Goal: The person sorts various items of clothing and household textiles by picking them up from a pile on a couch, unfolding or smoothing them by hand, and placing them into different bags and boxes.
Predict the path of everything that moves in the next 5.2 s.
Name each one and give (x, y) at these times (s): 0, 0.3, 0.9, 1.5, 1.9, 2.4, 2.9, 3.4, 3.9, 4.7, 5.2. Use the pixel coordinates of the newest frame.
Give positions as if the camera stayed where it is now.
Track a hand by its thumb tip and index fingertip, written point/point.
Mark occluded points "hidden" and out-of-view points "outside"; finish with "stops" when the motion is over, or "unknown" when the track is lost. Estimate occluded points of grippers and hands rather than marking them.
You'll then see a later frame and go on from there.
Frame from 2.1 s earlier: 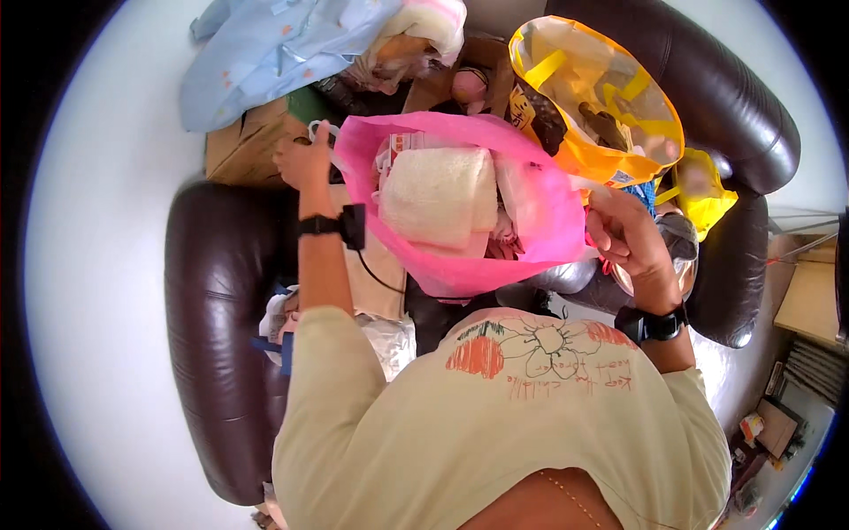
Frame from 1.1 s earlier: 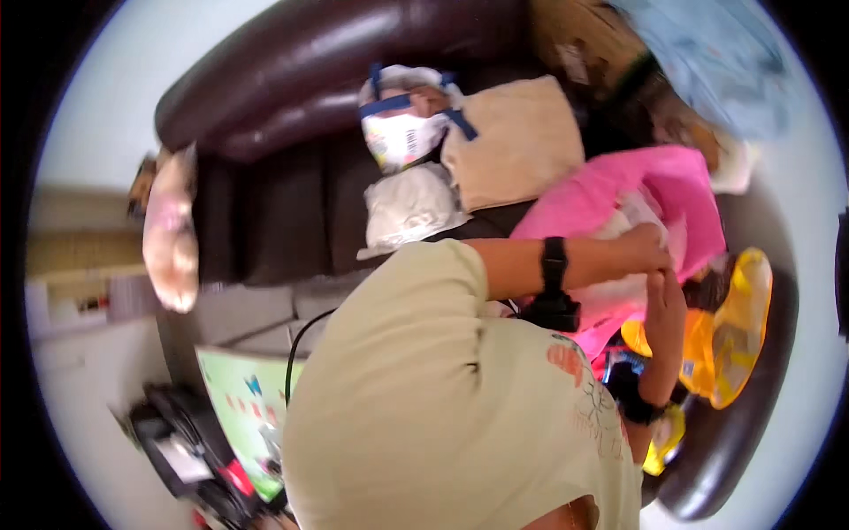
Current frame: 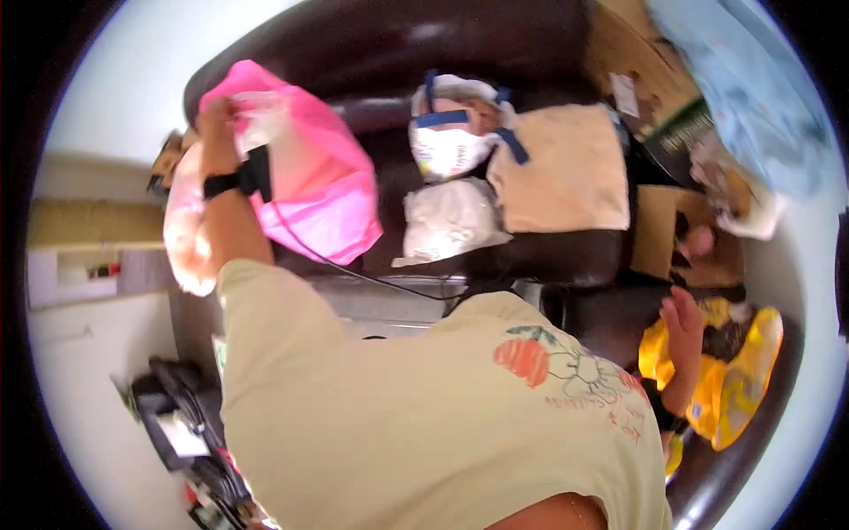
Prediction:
pink plastic bag of clothes: (299, 166) (303, 158) (339, 144) (334, 159) stops
beige towel: (562, 170) (562, 170) (562, 170) (562, 170) (562, 170) (562, 170) (562, 168) (590, 202) (575, 198) (588, 193) (389, 108)
left hand: (227, 118)/(229, 107) (260, 135)/(264, 135) (305, 143)/(299, 160) (372, 166)/(344, 147) (337, 121)/(321, 108) (511, 202)/(496, 196) (504, 179)/(500, 179) (550, 221)/(549, 220) (557, 216)/(557, 216) (581, 203)/(582, 184) (362, 117)/(378, 106)
right hand: (667, 305)/(672, 291) (642, 275)/(646, 262) (623, 261)/(628, 251) (606, 285)/(612, 272) (602, 286)/(610, 274) (607, 293)/(608, 295) (608, 198)/(625, 203) (637, 243)/(644, 237) (541, 261)/(550, 230) (633, 205)/(615, 198) (621, 196)/(602, 188)

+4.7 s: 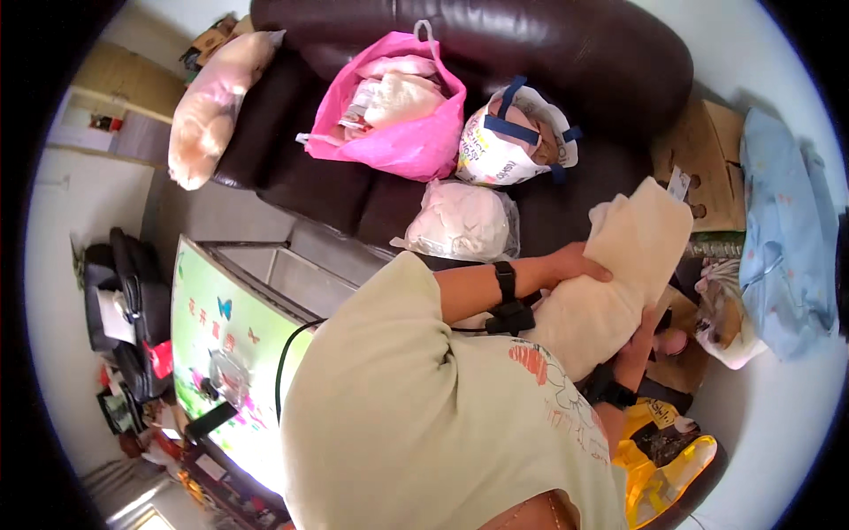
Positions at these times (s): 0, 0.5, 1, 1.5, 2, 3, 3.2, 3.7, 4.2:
pink plastic bag of clothes: (391, 109) (391, 109) (391, 109) (391, 109) (394, 126) (393, 114) stops
beige towel: (621, 276) (488, 95) (421, 113) (387, 102) (375, 104) (383, 104) (398, 101) (382, 93) (382, 93)
left hand: (609, 281)/(615, 261) (455, 89)/(474, 87) (406, 117)/(422, 116) (376, 101)/(381, 104) (380, 118)/(374, 130) (321, 114)/(320, 120) (323, 105)/(322, 112) (389, 122)/(385, 107) (535, 241)/(547, 226)
right hand: (648, 304)/(634, 287) (643, 291)/(627, 272) (543, 195)/(537, 198) (477, 136)/(481, 151) (464, 146)/(463, 154) (359, 130)/(350, 109) (369, 130)/(361, 111) (430, 174)/(438, 148) (594, 394)/(605, 397)

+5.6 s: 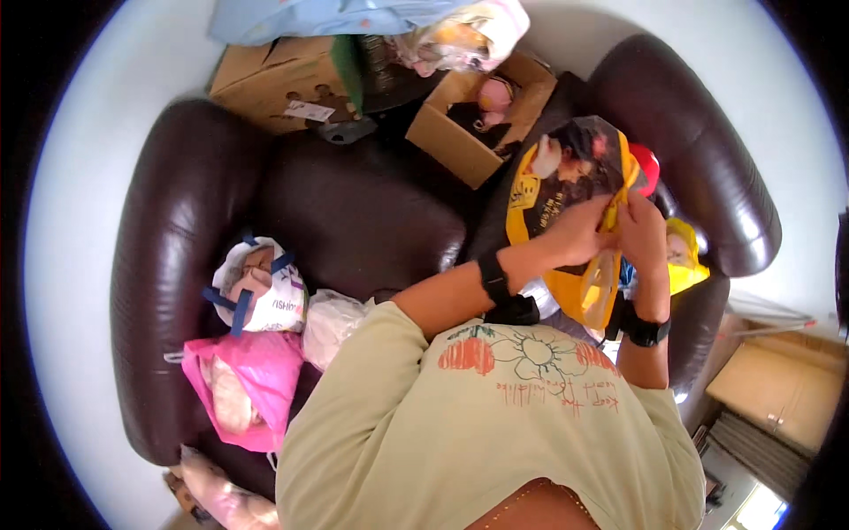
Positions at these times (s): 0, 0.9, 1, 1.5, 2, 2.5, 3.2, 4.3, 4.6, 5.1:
large orange-yellow printed tote bag: (577, 212) (477, 116) (453, 122) (260, 194) (246, 238) (240, 238) (269, 186) (256, 191) (255, 201) (283, 197)
white garment in clear plastic wrap: (334, 327) (334, 327) (334, 327) (334, 327) (334, 327) (334, 327) (337, 330) (305, 357) (199, 345) (178, 252)
left hand: (620, 241)/(613, 200) (458, 85)/(460, 86) (428, 85)/(432, 85) (206, 172)/(206, 174) (202, 240)/(188, 246) (221, 228)/(210, 239) (288, 348)/(291, 352) (302, 385)/(302, 385) (209, 392)/(207, 383) (202, 287)/(188, 296)
right hand: (623, 201)/(625, 203) (640, 231)/(634, 228) (639, 233)/(633, 231) (607, 218)/(603, 217) (597, 240)/(595, 241) (411, 194)/(418, 186) (285, 139)/(295, 119) (277, 144)/(292, 130) (268, 157)/(283, 150) (260, 149)/(261, 139)

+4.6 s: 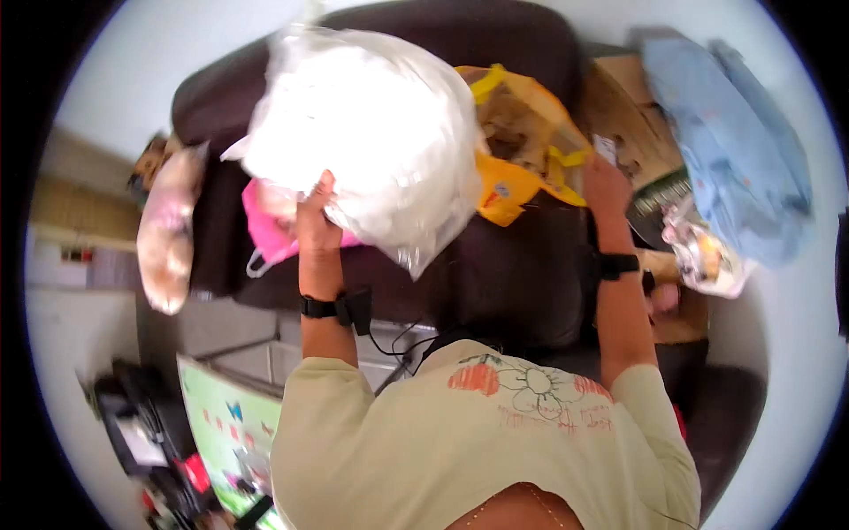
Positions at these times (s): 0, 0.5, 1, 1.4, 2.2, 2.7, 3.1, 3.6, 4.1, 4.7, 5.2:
large orange-yellow printed tote bag: (520, 143) (532, 172) (497, 147) (514, 140) (499, 147) (504, 151) (483, 130) stops
white garment in clear plastic wrap: (365, 139) (475, 89) (514, 121) (540, 116) (527, 129) (535, 131) hidden hidden hidden hidden hidden
Mickey Mouse plush toy: (667, 434) (667, 434) (667, 434) (667, 434) (667, 434) (667, 434) (667, 434) (667, 434) (663, 434) (682, 451) (675, 400)
left hand: (327, 174)/(327, 164) (465, 137)/(439, 118) (481, 158)/(466, 123) (511, 126)/(517, 94) (542, 169)/(552, 142) (517, 205)/(514, 186) (544, 141)/(538, 107) (600, 184)/(604, 159) (578, 278)/(580, 264) (624, 417)/(632, 405) (664, 401)/(675, 385)
right hand: (588, 157)/(592, 165) (591, 146)/(598, 142) (593, 113)/(601, 118) (612, 120)/(622, 129) (611, 146)/(616, 148) (621, 156)/(625, 166) (611, 259)/(612, 268) (608, 422)/(603, 429) (653, 432)/(651, 451) (645, 481)/(653, 469) (632, 432)/(638, 412)

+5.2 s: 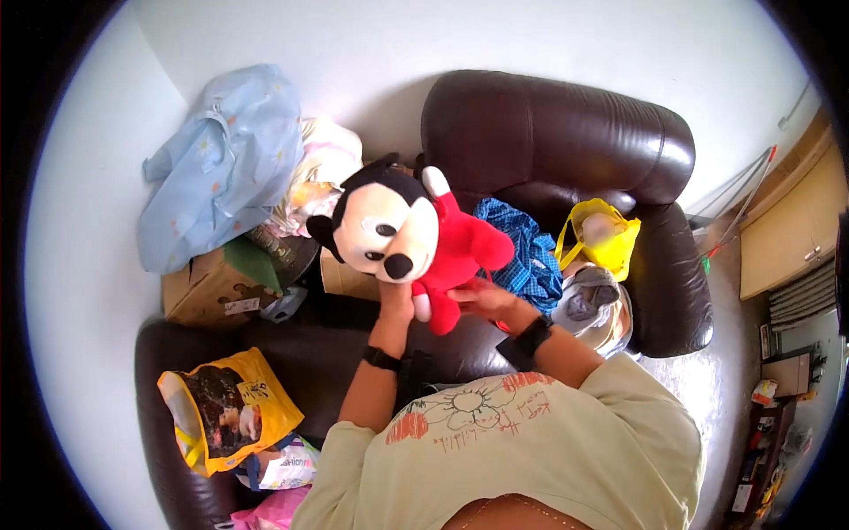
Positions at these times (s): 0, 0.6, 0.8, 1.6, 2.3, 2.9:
Mickey Mouse plush toy: (414, 238) (474, 174) (485, 114) (511, 46) (508, 43) (526, 46)
left hand: (412, 258)/(402, 239) (473, 196)/(446, 169) (452, 177)/(424, 157) (355, 361)/(354, 362) (368, 357)/(366, 357) (368, 349)/(367, 349)
right hand: (457, 284)/(440, 275) (484, 203)/(483, 184) (513, 131)/(519, 119) (516, 70)/(536, 70) (513, 54)/(545, 43) (536, 57)/(565, 48)

